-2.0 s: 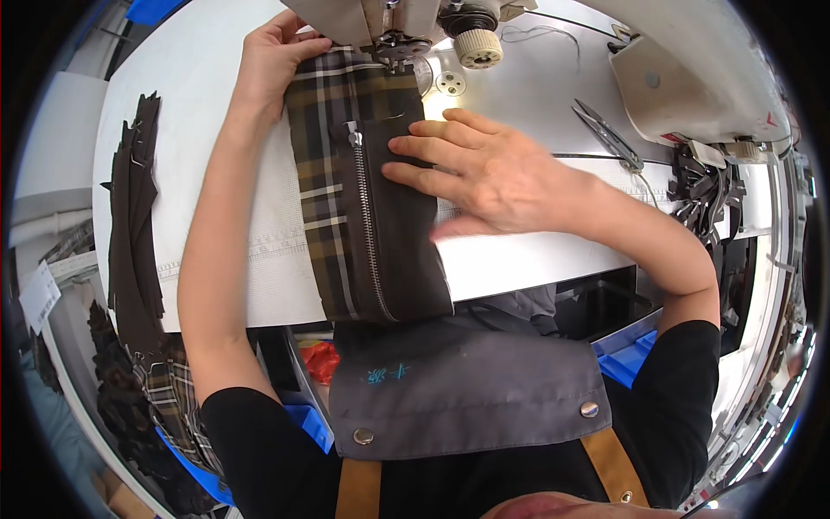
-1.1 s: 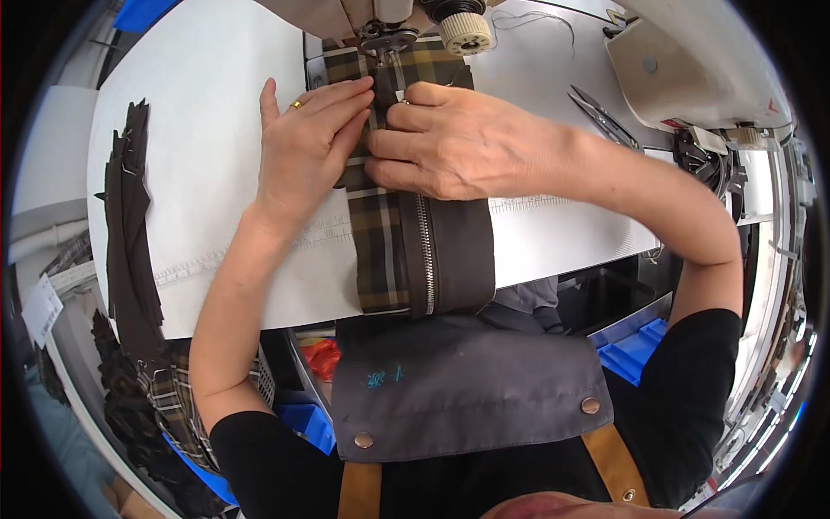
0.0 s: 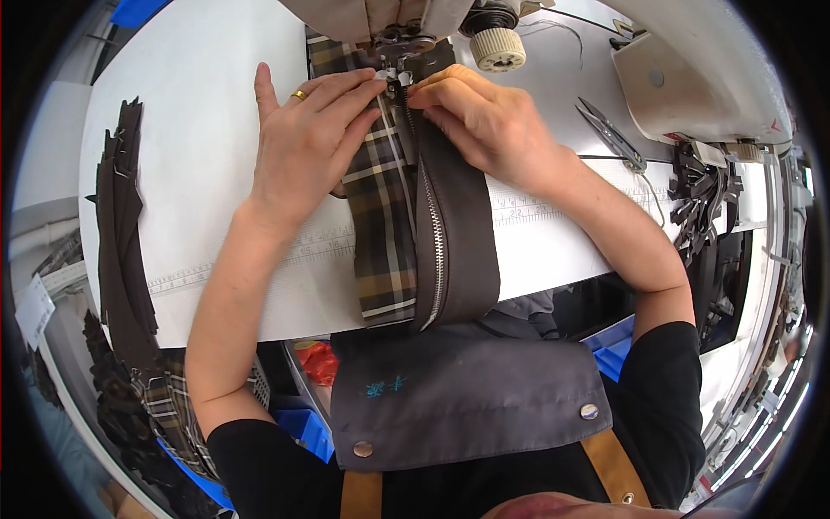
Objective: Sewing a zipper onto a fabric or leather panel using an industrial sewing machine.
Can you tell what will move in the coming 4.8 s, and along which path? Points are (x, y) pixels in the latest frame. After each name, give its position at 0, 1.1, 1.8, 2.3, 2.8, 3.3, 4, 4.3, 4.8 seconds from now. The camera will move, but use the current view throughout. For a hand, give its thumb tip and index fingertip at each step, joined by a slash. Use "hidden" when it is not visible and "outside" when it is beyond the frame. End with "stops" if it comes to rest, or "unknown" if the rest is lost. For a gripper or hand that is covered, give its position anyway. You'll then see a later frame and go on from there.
left hand: (368, 109)/(377, 85) (358, 115)/(365, 94) (363, 105)/(372, 85) (371, 127)/(384, 87) (372, 122)/(377, 85) (341, 98)/(317, 86) (330, 81)/(340, 58) (328, 44)/(311, 43) (319, 67)/(316, 42)

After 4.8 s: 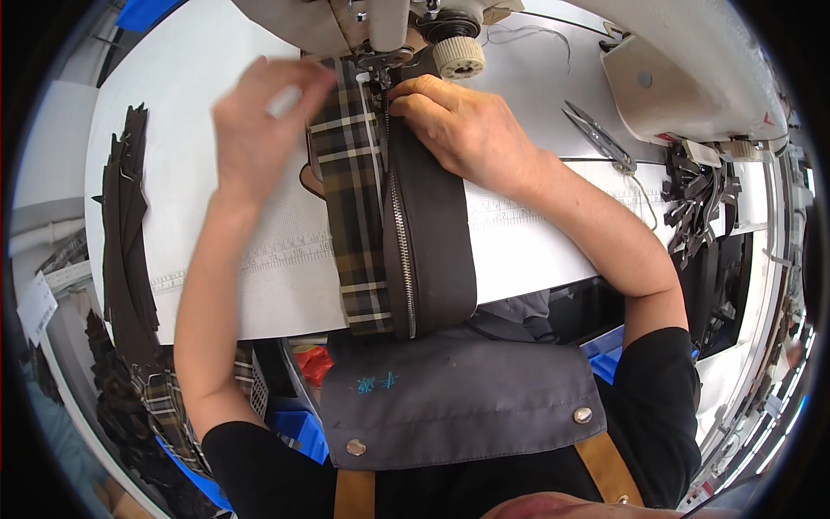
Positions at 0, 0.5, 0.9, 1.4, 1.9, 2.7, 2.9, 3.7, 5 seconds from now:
left hand: (312, 78)/(310, 54) (370, 132)/(378, 103) (369, 135)/(378, 106) (369, 137)/(374, 103) (369, 140)/(374, 110) (374, 139)/(379, 113) (375, 137)/(377, 111) (360, 114)/(356, 104) (347, 84)/(340, 69)

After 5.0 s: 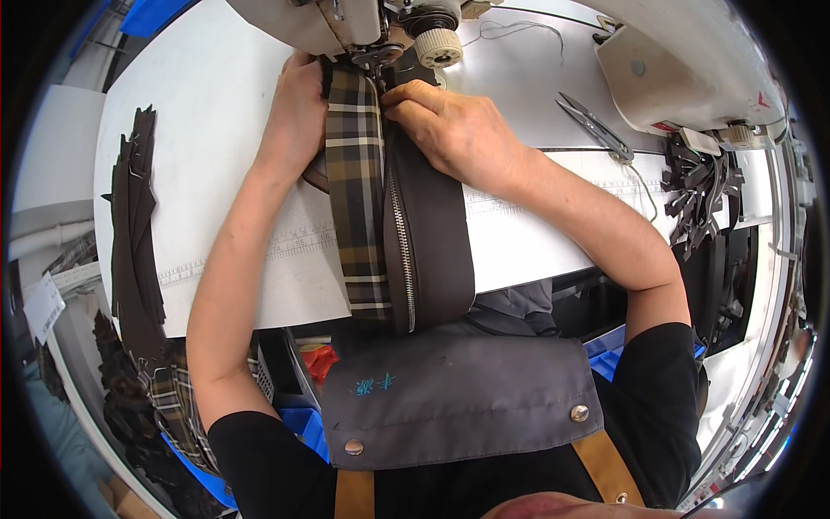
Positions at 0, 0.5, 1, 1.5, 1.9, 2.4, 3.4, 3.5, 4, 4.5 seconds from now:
plaid and brown panel with metal zipper: (393, 189) (391, 189) (392, 189) (401, 190) (402, 190) (404, 192) (403, 193) (402, 193) (404, 193) (393, 165)
left hand: (346, 83)/(339, 69) (301, 79)/(317, 49) (333, 106)/(335, 85) (370, 127)/(373, 101) (372, 128)/(373, 104) (369, 162)/(375, 131) (371, 133)/(374, 109) (372, 133)/(374, 108) (365, 123)/(376, 102) (315, 183)/(314, 158)
right hand: (408, 123)/(395, 112) (408, 121)/(400, 113) (408, 121)/(402, 112) (420, 125)/(409, 114) (419, 125)/(411, 114) (407, 133)/(399, 113) (394, 152)/(385, 119) (394, 152)/(385, 117) (396, 150)/(387, 117) (409, 142)/(390, 111)

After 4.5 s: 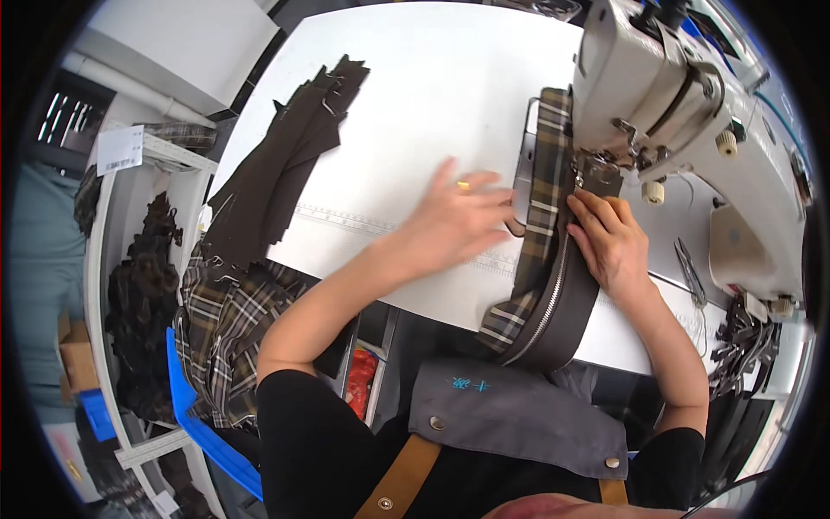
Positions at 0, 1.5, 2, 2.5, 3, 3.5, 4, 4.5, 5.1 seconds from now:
plaid and brown panel with metal zipper: (555, 237) (553, 256) stops
dark brown fabric strip: hidden (438, 267) (465, 261) (514, 250) (513, 249) (510, 248) (505, 243) (517, 249) (521, 254)
left hand: (489, 217)/(497, 198) (402, 237)/(432, 202) (469, 206)/(498, 181) (528, 195)/(560, 183) (533, 191)/(557, 183) (526, 195)/(554, 185) (524, 189)/(554, 182) (529, 204)/(565, 189) (533, 203)/(561, 191)

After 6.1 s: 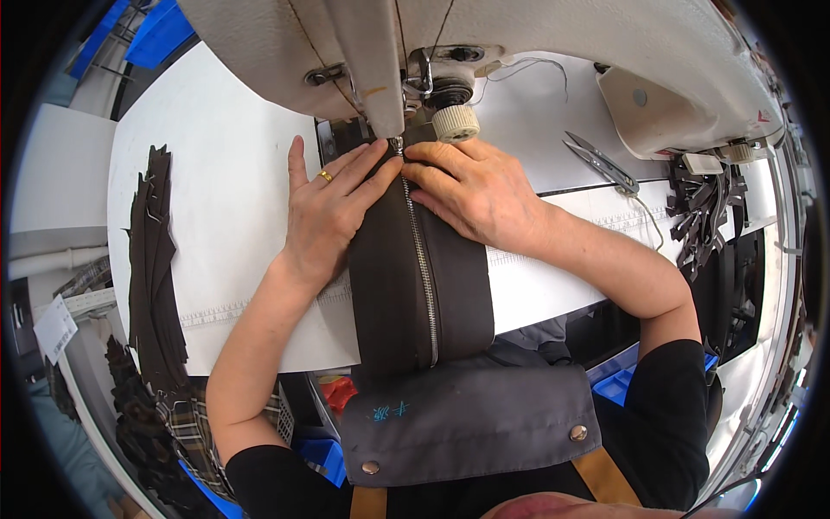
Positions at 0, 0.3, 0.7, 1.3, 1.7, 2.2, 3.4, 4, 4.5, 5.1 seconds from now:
right hand: (419, 198)/(415, 171) (418, 193)/(421, 135) (416, 210)/(414, 117) unknown

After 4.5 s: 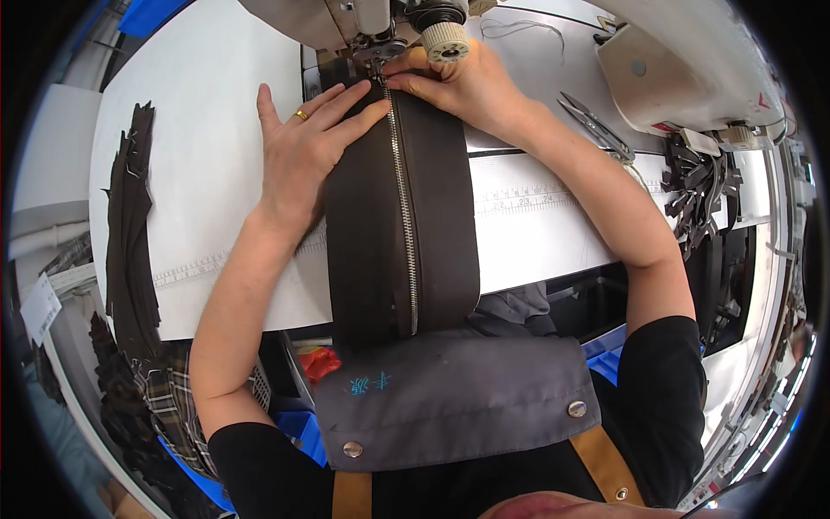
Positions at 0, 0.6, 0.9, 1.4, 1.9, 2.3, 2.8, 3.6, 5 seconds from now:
plaid and brown panel with metal zipper: (405, 192) (407, 192) (405, 190) (407, 189) (407, 190) (409, 190) (409, 189) (416, 189) (415, 212)
dark brown fabric strip: (361, 208) (362, 207) (361, 206) (363, 205) (363, 205) (366, 206) (368, 206) (370, 207) (354, 227)
right hand: (388, 84)/(383, 72) (392, 83)/(387, 69) (392, 83)/(387, 70) (391, 74)/(396, 59) (390, 70)/(399, 57) (435, 91)/(404, 66) (432, 96)/(395, 71) (433, 103)/(395, 75) (476, 298)/(430, 281)

